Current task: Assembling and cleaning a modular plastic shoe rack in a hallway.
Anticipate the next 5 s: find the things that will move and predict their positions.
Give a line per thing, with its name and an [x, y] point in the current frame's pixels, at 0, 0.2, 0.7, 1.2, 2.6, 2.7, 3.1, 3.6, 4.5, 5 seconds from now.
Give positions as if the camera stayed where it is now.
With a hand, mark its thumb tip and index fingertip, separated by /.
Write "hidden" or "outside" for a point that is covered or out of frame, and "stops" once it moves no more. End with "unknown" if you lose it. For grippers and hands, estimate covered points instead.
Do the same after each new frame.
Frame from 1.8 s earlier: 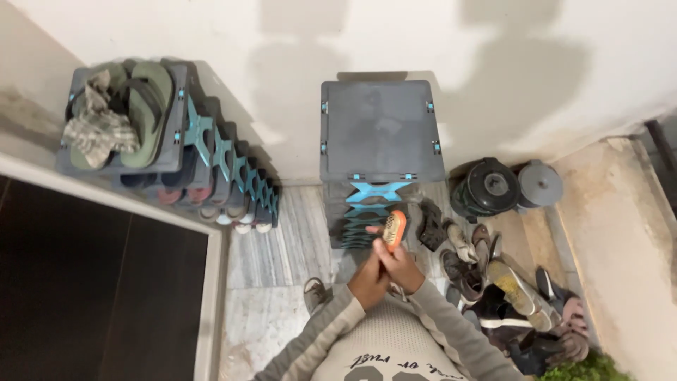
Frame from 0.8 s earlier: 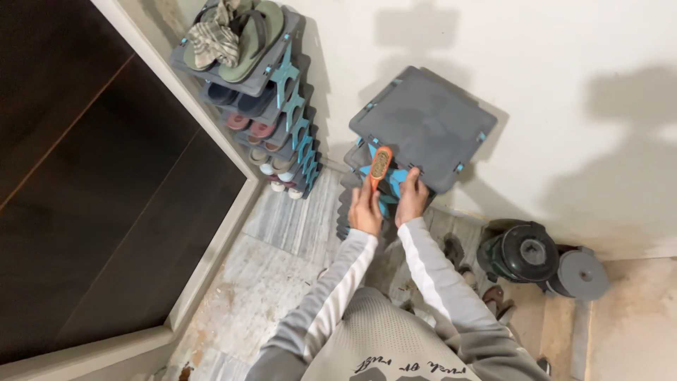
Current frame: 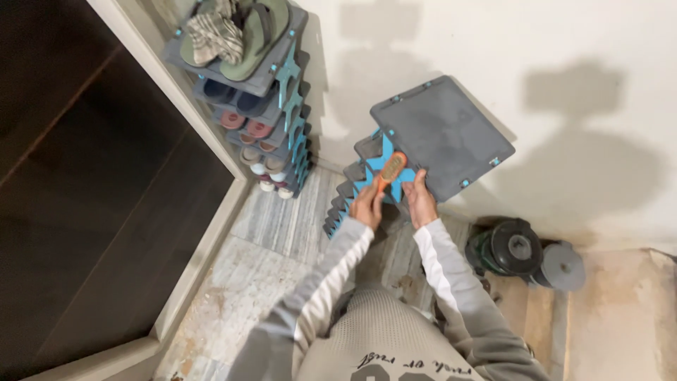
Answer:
empty gray and blue shoe rack: [423, 150] [428, 144] [438, 157] [435, 154] [432, 159] [434, 154] [437, 155] [428, 156] [436, 158] [434, 159]
orange scrub brush: [389, 174] [395, 169] [405, 179] [398, 181] [381, 161] [398, 183] [407, 180] [405, 170] stops
left hand: [380, 194]/[376, 178] [389, 188]/[386, 177] [406, 199]/[399, 185] [408, 198]/[397, 183] [391, 182]/[387, 171] [402, 194]/[393, 180] [409, 194]/[402, 176] [409, 185]/[402, 170] [406, 192]/[398, 178] [408, 189]/[411, 180]
right hand: [425, 175]/[412, 175] [431, 169]/[418, 175] [450, 175]/[429, 179] [431, 175]/[418, 180] [425, 175]/[413, 176] [426, 170]/[413, 172] [435, 167]/[402, 168] [426, 165]/[399, 174] [436, 165]/[411, 168] [436, 166]/[422, 171]

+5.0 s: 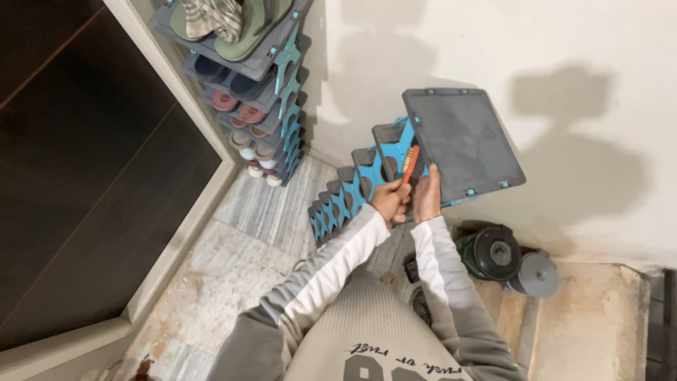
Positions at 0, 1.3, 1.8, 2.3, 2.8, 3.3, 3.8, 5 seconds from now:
empty gray and blue shoe rack: [438, 159] [417, 141] [416, 139] [416, 126] [427, 136] [428, 143] [424, 142] [424, 129]
orange scrub brush: [409, 167] [393, 195] [390, 190] [385, 183] [397, 196] [395, 197] [402, 199] [428, 193]
striped cloth: [213, 18] outside [290, 67] [370, 136] [380, 164] [380, 183] [383, 172] [409, 186]
left hand: [407, 187]/[411, 178] [240, 13]/outside [310, 97]/[304, 58] [380, 152]/[381, 123] [395, 161]/[399, 136] [396, 152]/[399, 147] [391, 154]/[399, 143] [408, 152]/[415, 150]
right hand: [438, 166]/[423, 170] [390, 185]/[390, 186] [392, 179]/[397, 177] [384, 172]/[383, 172] [392, 181]/[394, 183] [389, 183]/[393, 180] [392, 185]/[395, 184] [427, 177]/[426, 168]

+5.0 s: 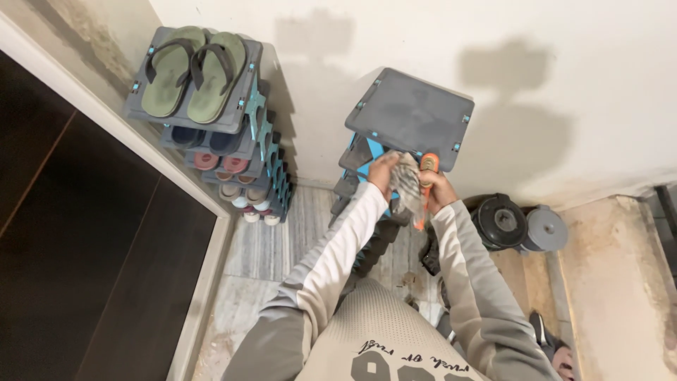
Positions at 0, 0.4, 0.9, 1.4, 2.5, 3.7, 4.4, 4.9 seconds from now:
empty gray and blue shoe rack: [403, 133] [412, 138] [424, 140] [418, 135] [432, 138] [443, 166] [446, 162] [452, 166]
orange scrub brush: [425, 188] [443, 191] [438, 195] [432, 181] [430, 187] [387, 181] [410, 192] [406, 164]
striped cloth: [405, 185] [395, 160] [414, 186] [403, 183] [184, 66] stops
left hand: [395, 156]/[400, 152] [399, 171]/[403, 154] [413, 164]/[412, 154] [398, 174]/[395, 166] [373, 175]/[372, 164] [380, 188]/[394, 193] [409, 197]/[402, 182] [414, 178]/[410, 182]
right hand: [420, 175]/[416, 167] [439, 173]/[441, 174] [437, 177]/[439, 176] [437, 163]/[440, 164] [443, 167]/[439, 166] [424, 165]/[408, 156] [427, 162]/[409, 154] [440, 164]/[416, 156]

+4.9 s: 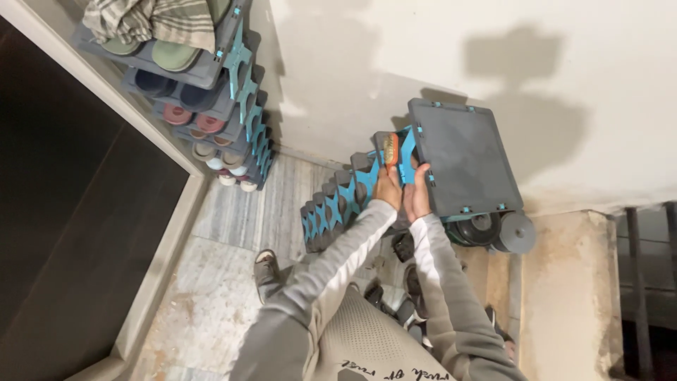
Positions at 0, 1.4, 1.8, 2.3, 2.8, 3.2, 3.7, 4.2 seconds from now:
empty gray and blue shoe rack: [439, 169] [463, 171] [468, 175] [467, 177] [465, 174] stops
orange scrub brush: [391, 157] [422, 188] [428, 192] [403, 169] [406, 173] [411, 189] [411, 182] [403, 212]
left hand: [397, 173]/[392, 176] [425, 202]/[418, 194] [428, 205]/[418, 193] [405, 181]/[398, 186] [407, 182]/[400, 178] [412, 186]/[407, 178] [411, 201]/[404, 203] [398, 219]/[389, 219]
right hand: [428, 165]/[404, 151] [460, 165]/[431, 152] [460, 169]/[440, 158] [455, 169]/[442, 158] [451, 166]/[440, 155] [449, 168]/[435, 157] [447, 167]/[437, 169] [443, 165]/[437, 156]

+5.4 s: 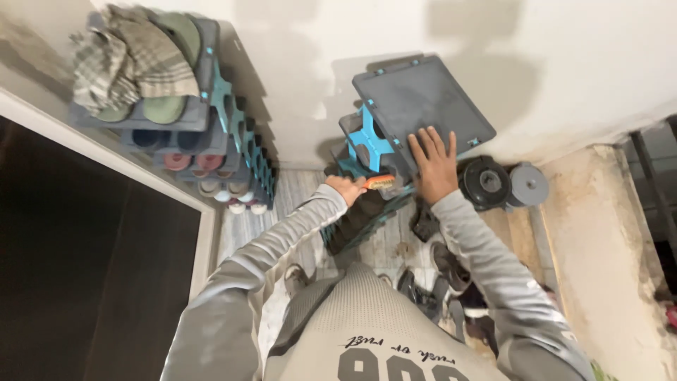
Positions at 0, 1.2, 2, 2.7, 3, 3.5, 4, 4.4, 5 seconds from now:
empty gray and blue shoe rack: [407, 132] [408, 125] [403, 144] [419, 145] [415, 141] [416, 138] [413, 139] stops
orange scrub brush: [377, 183] [377, 156] [379, 208] [380, 155] [392, 164] [390, 151] [367, 151] [376, 164] [363, 173]
left hand: [366, 190]/[359, 184] [370, 164]/[363, 167] [380, 212]/[375, 215] [374, 162]/[386, 171] [390, 168]/[398, 180] [386, 152]/[392, 165] [365, 159]/[364, 167] [372, 171]/[367, 176] [364, 180]/[357, 177]
right hand: [415, 170]/[418, 131] [421, 153]/[412, 128] [386, 185]/[401, 175] [456, 158]/[446, 159] [445, 155]/[434, 155] [442, 154]/[430, 154] [438, 152]/[428, 152] [434, 152]/[425, 153] [431, 155]/[423, 152]

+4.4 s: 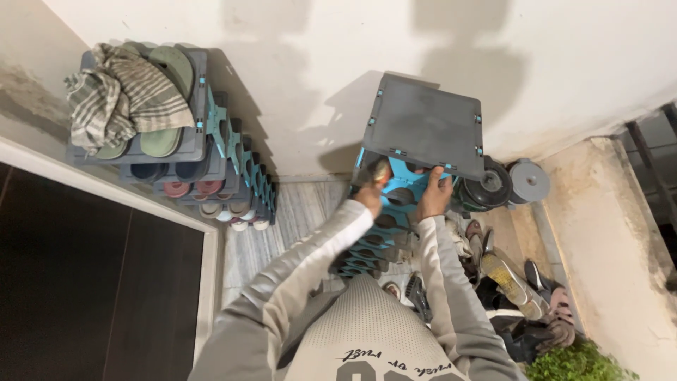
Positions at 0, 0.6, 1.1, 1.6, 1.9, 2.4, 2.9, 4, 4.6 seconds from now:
empty gray and blue shoe rack: [413, 153] [414, 156] [409, 154] [396, 157] [397, 158] [403, 155] [397, 154] [410, 155] [403, 153]
orange scrub brush: [380, 178] [368, 188] [349, 176] [362, 183] [350, 179] [343, 184] [351, 185] [377, 201] [368, 184]
left hand: [376, 186]/[372, 190] [369, 195]/[362, 193] [347, 178]/[340, 179] [356, 189]/[350, 187] [349, 185]/[341, 188] [338, 190]/[330, 197] [350, 194]/[341, 200] [372, 216]/[368, 213] [362, 195]/[355, 195]
right hand: [440, 167]/[430, 167] [436, 170]/[428, 167] [434, 171]/[426, 168] [420, 171]/[411, 172] [419, 172]/[411, 173] [424, 170]/[416, 171] [421, 166]/[414, 168] [417, 163]/[405, 165] [401, 162]/[396, 161]

